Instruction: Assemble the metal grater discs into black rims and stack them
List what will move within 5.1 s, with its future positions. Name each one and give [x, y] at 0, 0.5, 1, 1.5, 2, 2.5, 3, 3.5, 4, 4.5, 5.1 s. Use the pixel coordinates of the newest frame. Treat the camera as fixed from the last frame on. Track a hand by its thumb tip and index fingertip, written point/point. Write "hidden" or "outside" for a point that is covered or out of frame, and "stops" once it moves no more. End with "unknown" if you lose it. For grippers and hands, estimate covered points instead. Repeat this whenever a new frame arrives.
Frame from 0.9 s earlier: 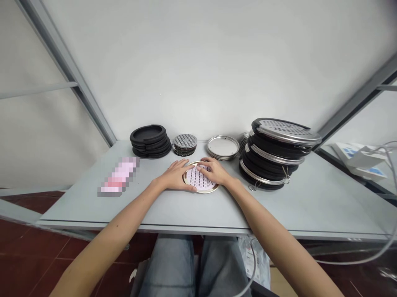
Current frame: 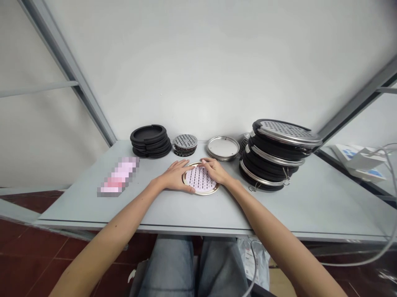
round metal tray with white spiked liner: [201, 179] [201, 179] [201, 179] [201, 180] [201, 180] [200, 172] [202, 168] [196, 174] stops
right hand: [202, 161]/[196, 166] [201, 160]/[197, 167] [203, 158]/[197, 166] [201, 159]/[197, 166] [200, 161]/[197, 167] [205, 160]/[201, 158] [212, 158]/[208, 149] [202, 164]/[200, 159] [218, 140]/[221, 130] [222, 139]/[229, 139] [224, 142]/[228, 143]

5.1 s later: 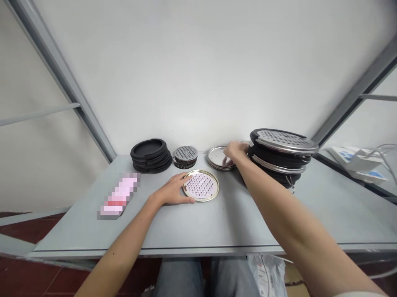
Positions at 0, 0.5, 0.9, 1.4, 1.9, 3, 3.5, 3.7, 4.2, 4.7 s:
perforated metal grater disc: hidden [245, 140] [247, 139] [246, 135] [202, 135] [201, 177] [201, 182] stops
left hand: [193, 203]/[193, 175] [195, 204]/[195, 170] [194, 203]/[194, 173] [194, 203]/[194, 174] [194, 202]/[195, 171] [193, 199]/[187, 163] [194, 201]/[191, 172] [194, 201]/[191, 172] stops
right hand: [224, 152]/[228, 153] [224, 142]/[225, 145] [233, 142]/[233, 144] [230, 136]/[231, 138] [205, 139]/[196, 140] [215, 169]/[213, 164] [213, 171]/[210, 167] [212, 172]/[209, 169] [210, 176]/[208, 171] [209, 176]/[209, 172]

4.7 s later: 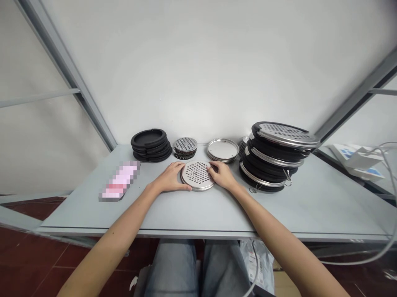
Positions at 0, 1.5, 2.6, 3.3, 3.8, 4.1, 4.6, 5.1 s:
perforated metal grater disc: [198, 175] [200, 169] [196, 161] [197, 163] [195, 163] [198, 163] [199, 151] [199, 165]
left hand: [191, 191]/[189, 166] [192, 179]/[193, 167] [184, 165]/[187, 159] [185, 167]/[188, 160] [187, 169]/[188, 159] [186, 166]/[188, 160] [185, 164]/[185, 160] [190, 170]/[192, 156]
right hand: [207, 167]/[207, 164] [211, 162]/[208, 163] [207, 167]/[208, 159] [207, 169]/[205, 160] [206, 171]/[203, 164] [204, 171]/[206, 156] [214, 160]/[214, 155] [206, 169]/[204, 163]

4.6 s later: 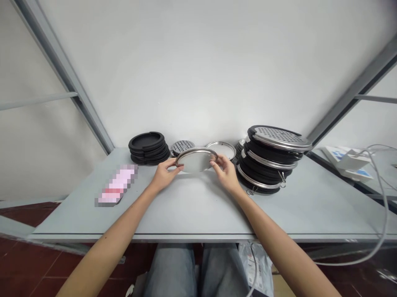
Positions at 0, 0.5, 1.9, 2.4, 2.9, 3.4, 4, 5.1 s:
round metal tray with white spiked liner: [197, 161] [197, 170] [192, 167] hidden hidden hidden hidden hidden
perforated metal grater disc: [197, 153] [196, 168] [192, 164] [196, 172] [197, 170] [195, 172] [194, 172] [195, 175]
left hand: [183, 167]/[183, 163] [188, 173]/[190, 159] [183, 169]/[183, 160] [188, 177]/[192, 169] [191, 179]/[195, 169] [191, 188]/[189, 165] [190, 186]/[189, 167] [190, 184]/[187, 166]
right hand: [211, 163]/[211, 157] [204, 171]/[202, 166] [206, 170]/[205, 165] [206, 174]/[202, 167] [208, 173]/[203, 164] [210, 173]/[203, 165] [203, 187]/[202, 166] [198, 180]/[199, 165]

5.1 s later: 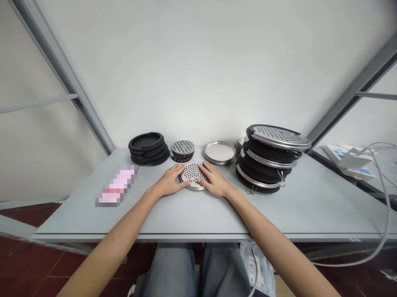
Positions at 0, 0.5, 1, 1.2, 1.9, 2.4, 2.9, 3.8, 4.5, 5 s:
round black rim holder: [146, 142] [146, 142] [146, 142] [146, 142] [146, 142] [146, 142] [146, 142] [147, 141] [151, 141] [181, 148]
left hand: [189, 184]/[187, 166] [190, 192]/[187, 166] [189, 182]/[187, 165] [185, 173]/[185, 163] [187, 176]/[186, 165] [189, 184]/[188, 166] [189, 184]/[188, 166] [161, 142]/[156, 136] [162, 148]/[163, 144] [171, 160]/[174, 154]
right hand: [197, 180]/[198, 165] [198, 178]/[199, 165] [201, 174]/[200, 165] [200, 176]/[199, 163] [200, 177]/[199, 166] [197, 186]/[195, 174] [198, 188]/[196, 180] [201, 176]/[197, 172] [202, 174]/[199, 173] [205, 171]/[203, 173]

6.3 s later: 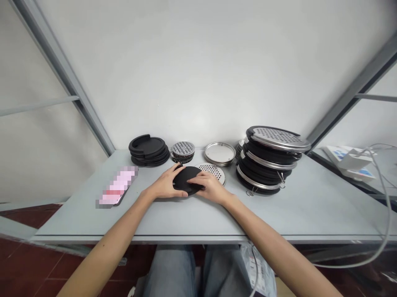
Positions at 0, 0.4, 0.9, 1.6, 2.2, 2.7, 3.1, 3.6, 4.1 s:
perforated metal grater disc: [210, 175] [207, 176] [205, 177] [202, 173] [194, 178] [196, 176] [193, 176] stops
round black rim holder: [189, 180] [179, 179] [174, 179] [176, 179] [183, 182] [183, 179] [181, 176] [183, 177] [184, 179]
left hand: [187, 197]/[186, 166] [178, 193]/[178, 164] [173, 192]/[172, 164] [176, 194]/[175, 165] [185, 199]/[187, 172] [185, 194]/[181, 165] [182, 193]/[181, 167] [183, 195]/[183, 172] [184, 196]/[185, 174]
right hand: [193, 191]/[187, 183] [196, 193]/[198, 160] [199, 194]/[200, 163] [202, 180]/[199, 164] [194, 195]/[188, 188] [203, 174]/[204, 167] [202, 175]/[203, 167] [201, 179]/[201, 168] [201, 181]/[199, 169]

